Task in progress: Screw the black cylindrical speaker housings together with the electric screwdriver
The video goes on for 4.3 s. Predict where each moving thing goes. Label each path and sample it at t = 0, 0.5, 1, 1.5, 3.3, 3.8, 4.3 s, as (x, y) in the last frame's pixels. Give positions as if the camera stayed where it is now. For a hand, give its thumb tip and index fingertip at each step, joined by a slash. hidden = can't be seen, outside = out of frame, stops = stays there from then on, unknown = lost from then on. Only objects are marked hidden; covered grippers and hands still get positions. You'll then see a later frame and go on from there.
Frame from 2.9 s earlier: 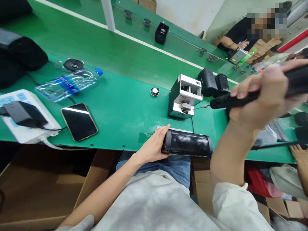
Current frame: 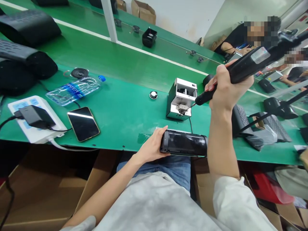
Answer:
black electric screwdriver: (241, 69) (275, 103) (266, 87) (258, 73) (303, 186) (249, 151) (254, 158)
black cylindrical speaker housing: (184, 143) (185, 144) (184, 143) (184, 143) (184, 143) (178, 142) (173, 142)
right hand: (218, 66)/(222, 72) (270, 83)/(270, 87) unknown

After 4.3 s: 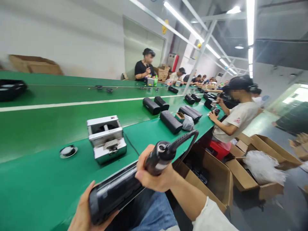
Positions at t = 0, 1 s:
black electric screwdriver: (156, 162) (112, 102)
black cylindrical speaker housing: (120, 189) (130, 181)
left hand: (112, 203)/(92, 178) (117, 212)/(96, 181)
right hand: (129, 194)/(142, 173) (87, 105)/(107, 107)

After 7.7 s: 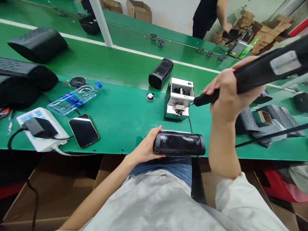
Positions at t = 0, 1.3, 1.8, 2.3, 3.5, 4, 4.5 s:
black electric screwdriver: (250, 76) hidden hidden (173, 100) (229, 82) (230, 81) (231, 81)
left hand: (164, 156)/(161, 125) (169, 160)/(167, 129) unknown

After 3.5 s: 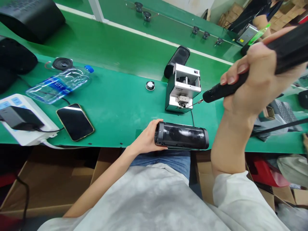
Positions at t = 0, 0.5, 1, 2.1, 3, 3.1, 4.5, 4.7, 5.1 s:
black electric screwdriver: (260, 67) (261, 67) (262, 66) (245, 80) hidden hidden (276, 99) (275, 103) (262, 101)
black cylindrical speaker housing: (181, 136) (182, 137) (181, 136) (182, 136) (171, 136) (171, 136) (181, 136) (180, 137) (173, 137)

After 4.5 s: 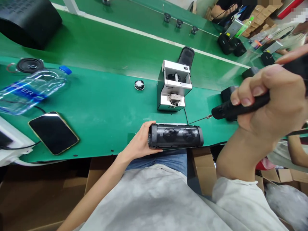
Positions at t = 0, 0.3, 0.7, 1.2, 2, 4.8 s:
black electric screwdriver: (267, 95) (266, 99) (252, 97) (255, 98) (253, 38) (255, 105)
black cylindrical speaker housing: (175, 136) (175, 137) (168, 138) (171, 137) (176, 137) hidden
right hand: (265, 75)/(279, 64) (262, 85)/(279, 71) (224, 93)/(225, 98) (229, 94)/(225, 97) (217, 31)/(223, 43) (233, 103)/(232, 106)

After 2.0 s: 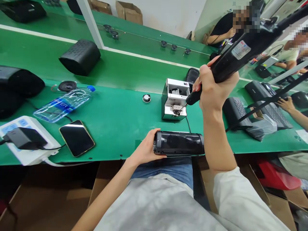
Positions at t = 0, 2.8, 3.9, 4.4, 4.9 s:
black electric screwdriver: (226, 65) (244, 112) (276, 99) (233, 110) (236, 110)
black cylindrical speaker housing: (179, 143) hidden (175, 144) (173, 144) (170, 144)
right hand: (201, 63)/(208, 68) (223, 110)/(226, 113) (238, 100)/(248, 97) (207, 113)/(210, 110) (214, 111)/(216, 111)

